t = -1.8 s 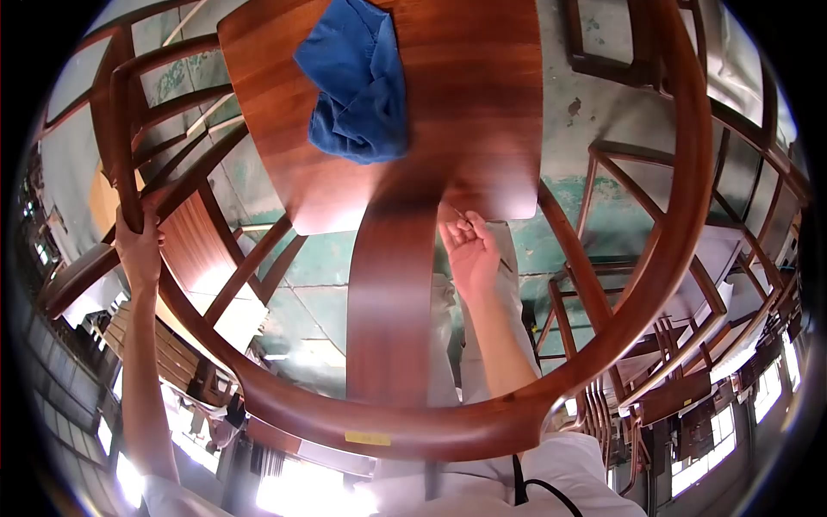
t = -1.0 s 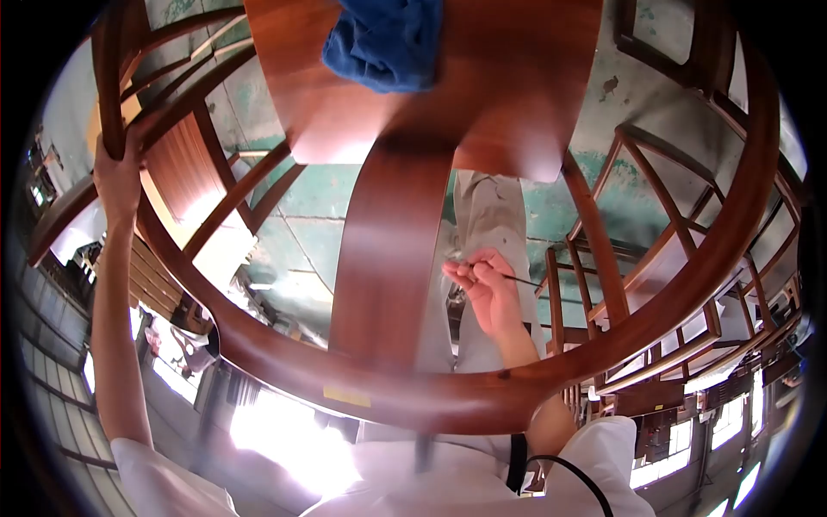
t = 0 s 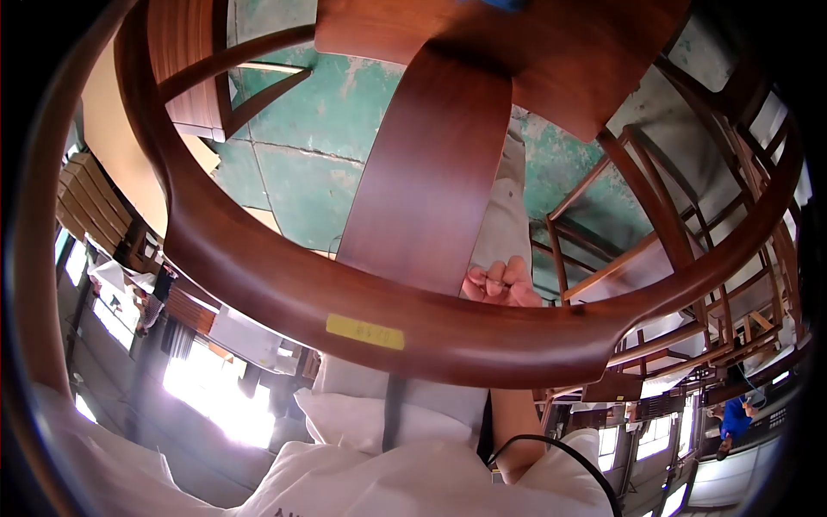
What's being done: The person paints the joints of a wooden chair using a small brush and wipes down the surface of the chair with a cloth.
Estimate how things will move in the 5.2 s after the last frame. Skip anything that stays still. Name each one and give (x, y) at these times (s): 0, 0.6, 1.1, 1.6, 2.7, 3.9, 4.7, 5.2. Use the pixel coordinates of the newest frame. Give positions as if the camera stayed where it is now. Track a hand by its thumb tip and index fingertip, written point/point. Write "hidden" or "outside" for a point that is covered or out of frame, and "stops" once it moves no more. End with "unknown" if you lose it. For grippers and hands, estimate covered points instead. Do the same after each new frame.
small thin paintbrush: (504, 284) (502, 276) (500, 280) (497, 287) (509, 294) (517, 291) (521, 286) (526, 281)
right hand: (517, 287)/(511, 284) (519, 283)/(508, 282) (514, 290)/(511, 284) (514, 295)/(505, 286) (515, 292)/(498, 291) (515, 283)/(499, 287) (513, 273)/(497, 279) (518, 269)/(498, 272)

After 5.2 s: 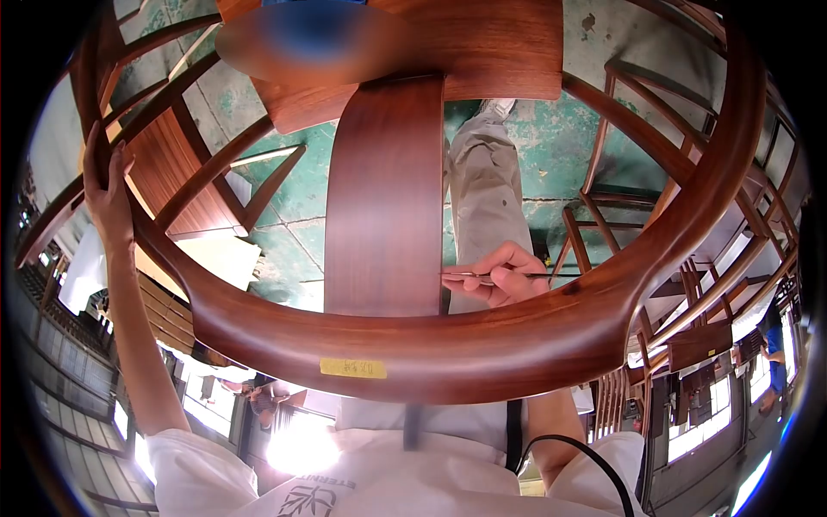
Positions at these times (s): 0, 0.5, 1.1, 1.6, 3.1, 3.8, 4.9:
small thin paintbrush: (514, 275) (516, 269) (521, 261) (520, 250) (518, 244) (517, 238) (518, 246)
right hand: (498, 266)/(480, 276) (501, 260)/(483, 271) (503, 255)/(487, 262) (501, 244)/(488, 247) (498, 237)/(486, 243) (497, 233)/(483, 240) (491, 238)/(471, 238)

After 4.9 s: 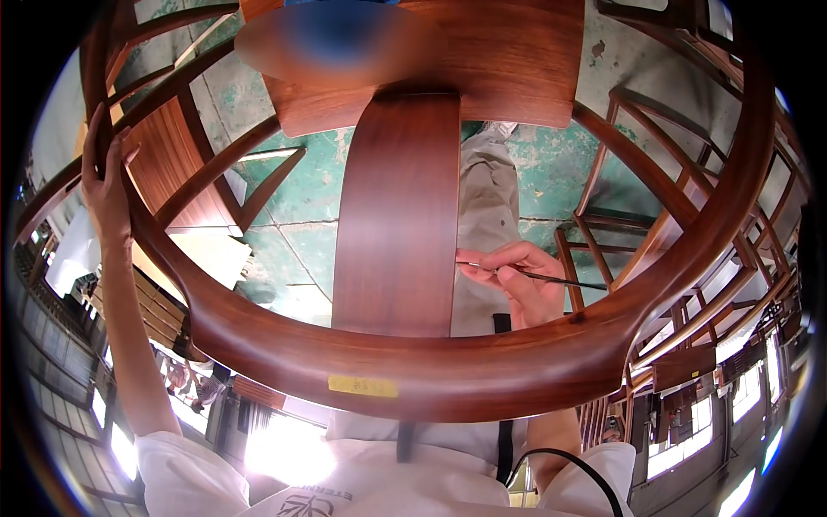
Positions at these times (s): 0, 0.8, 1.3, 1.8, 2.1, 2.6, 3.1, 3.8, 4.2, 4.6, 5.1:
small thin paintbrush: (529, 274) (530, 274) (532, 274) (531, 251) (530, 264) (528, 263) (529, 240) (530, 242) (528, 213) (528, 229) (530, 219)
right hand: (503, 265)/(484, 263) (500, 266)/(481, 267) (499, 267)/(480, 269) (498, 243)/(483, 241) (495, 259)/(479, 261) (492, 257)/(478, 256) (497, 233)/(483, 229) (497, 234)/(484, 234) (497, 205)/(484, 201) (495, 224)/(481, 223) (499, 214)/(484, 213)

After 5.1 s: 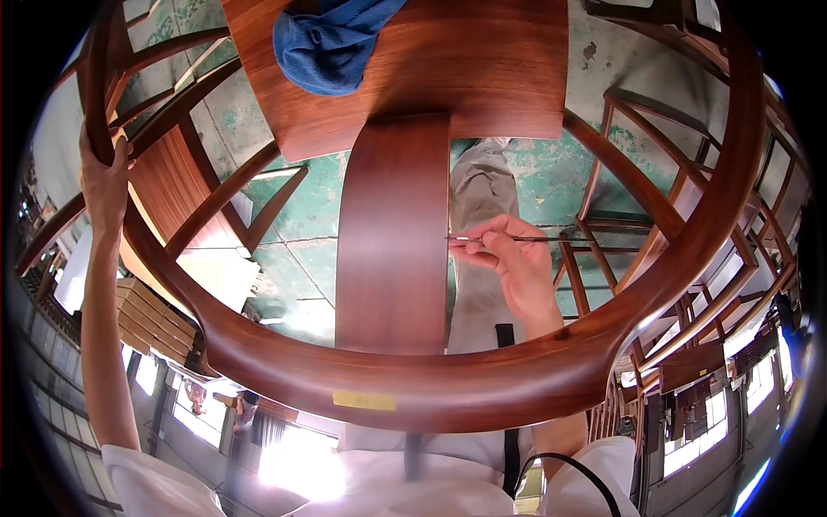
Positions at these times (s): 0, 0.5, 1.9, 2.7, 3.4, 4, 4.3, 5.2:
small thin paintbrush: (517, 239) (516, 229) (517, 215) (518, 199) (518, 193) (514, 176) (518, 183) (517, 172)
right hand: (487, 236)/(473, 236) (486, 224)/(472, 222) (485, 211)/(472, 209) (485, 194)/(471, 192) (485, 191)/(474, 189) (480, 174)/(468, 175) (484, 182)/(473, 185) (482, 174)/(472, 176)

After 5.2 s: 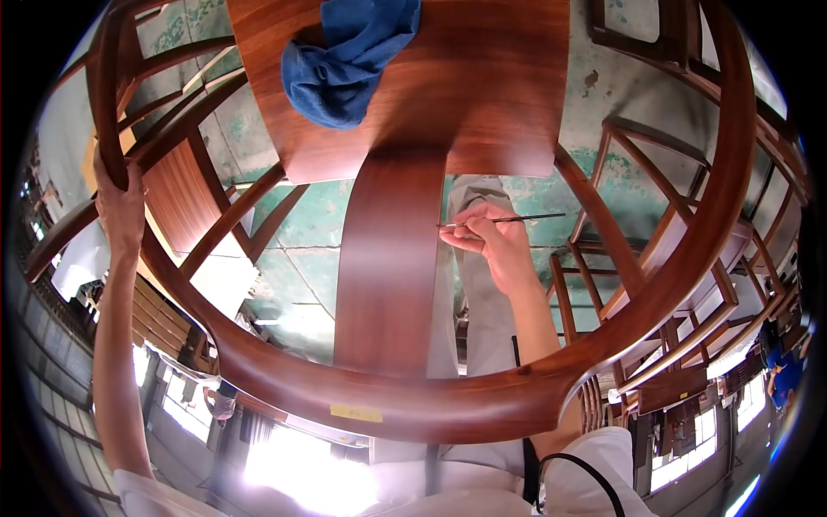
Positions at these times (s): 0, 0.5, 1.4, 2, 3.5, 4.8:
small thin paintbrush: (501, 220) (502, 218) (505, 215) (505, 205) (503, 191) (502, 183)
right hand: (470, 221)/(460, 221) (470, 216)/(461, 216) (469, 214)/(459, 214) (470, 204)/(461, 205) (470, 189)/(462, 194) (475, 180)/(464, 182)

